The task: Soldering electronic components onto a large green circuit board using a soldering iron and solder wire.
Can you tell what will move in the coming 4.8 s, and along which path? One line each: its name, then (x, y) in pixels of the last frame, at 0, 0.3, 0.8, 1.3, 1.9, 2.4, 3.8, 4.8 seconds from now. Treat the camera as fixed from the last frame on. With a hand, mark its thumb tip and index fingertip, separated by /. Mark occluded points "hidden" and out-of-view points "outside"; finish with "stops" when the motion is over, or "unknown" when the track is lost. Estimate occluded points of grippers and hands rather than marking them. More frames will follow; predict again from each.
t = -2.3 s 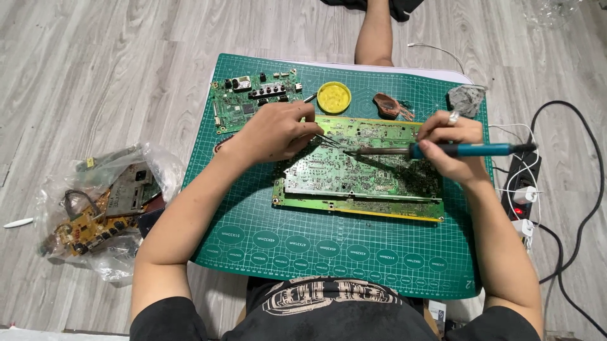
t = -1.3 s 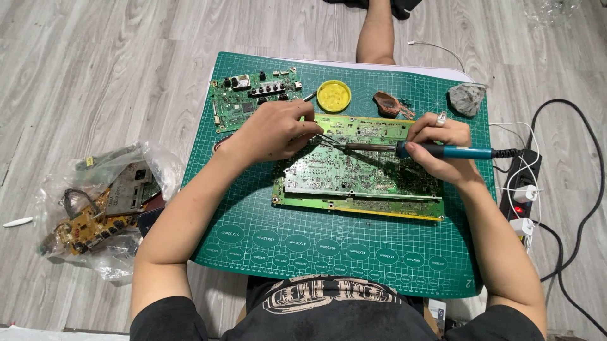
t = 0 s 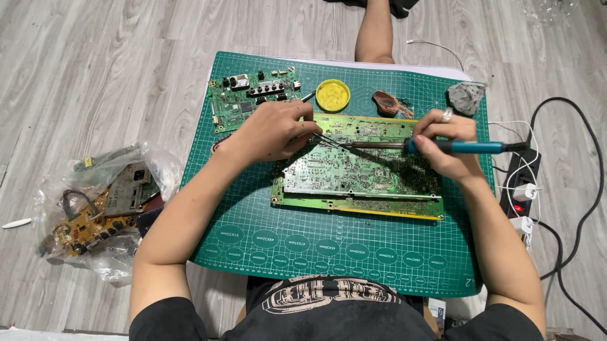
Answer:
teal-handled soldering iron: (432, 147) (441, 143) (437, 145) (438, 149) (438, 146) (440, 149) (445, 145) (445, 146)
right hand: (414, 137)/(424, 154) (423, 132)/(434, 151) (423, 131)/(433, 152) (422, 136)/(429, 154) (423, 135)/(432, 153) (424, 141)/(425, 149) (432, 136)/(430, 143) (427, 133)/(436, 151)

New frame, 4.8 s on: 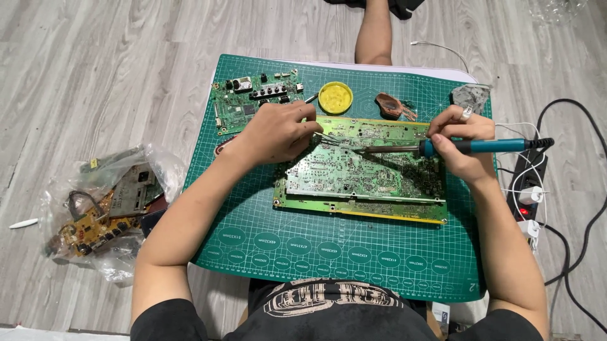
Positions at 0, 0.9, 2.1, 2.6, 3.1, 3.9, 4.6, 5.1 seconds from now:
teal-handled soldering iron: (449, 147) (427, 148) (444, 145) (429, 147) (443, 143) (435, 145) (426, 149) (430, 147)
left hand: (309, 127)/(311, 133) (310, 127)/(315, 133) (304, 133)/(311, 136) (305, 132)/(312, 135) (305, 138)/(313, 137) stops
right hand: (431, 134)/(439, 152) (411, 138)/(420, 154) (426, 134)/(435, 153) (412, 137)/(420, 155) (430, 128)/(434, 150) (421, 132)/(428, 154) (410, 139)/(418, 157) (415, 134)/(423, 156)

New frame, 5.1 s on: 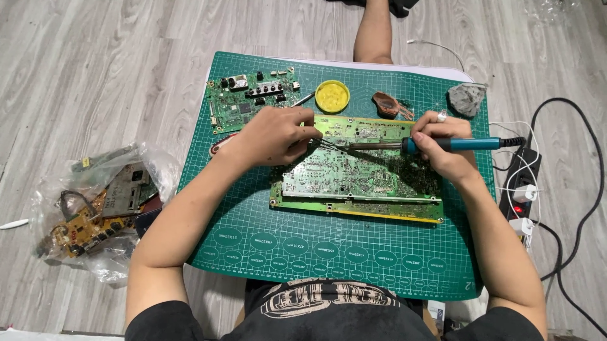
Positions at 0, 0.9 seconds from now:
teal-handled soldering iron: (429, 145) (442, 141)
right hand: (414, 133)/(422, 155) (429, 131)/(426, 144)

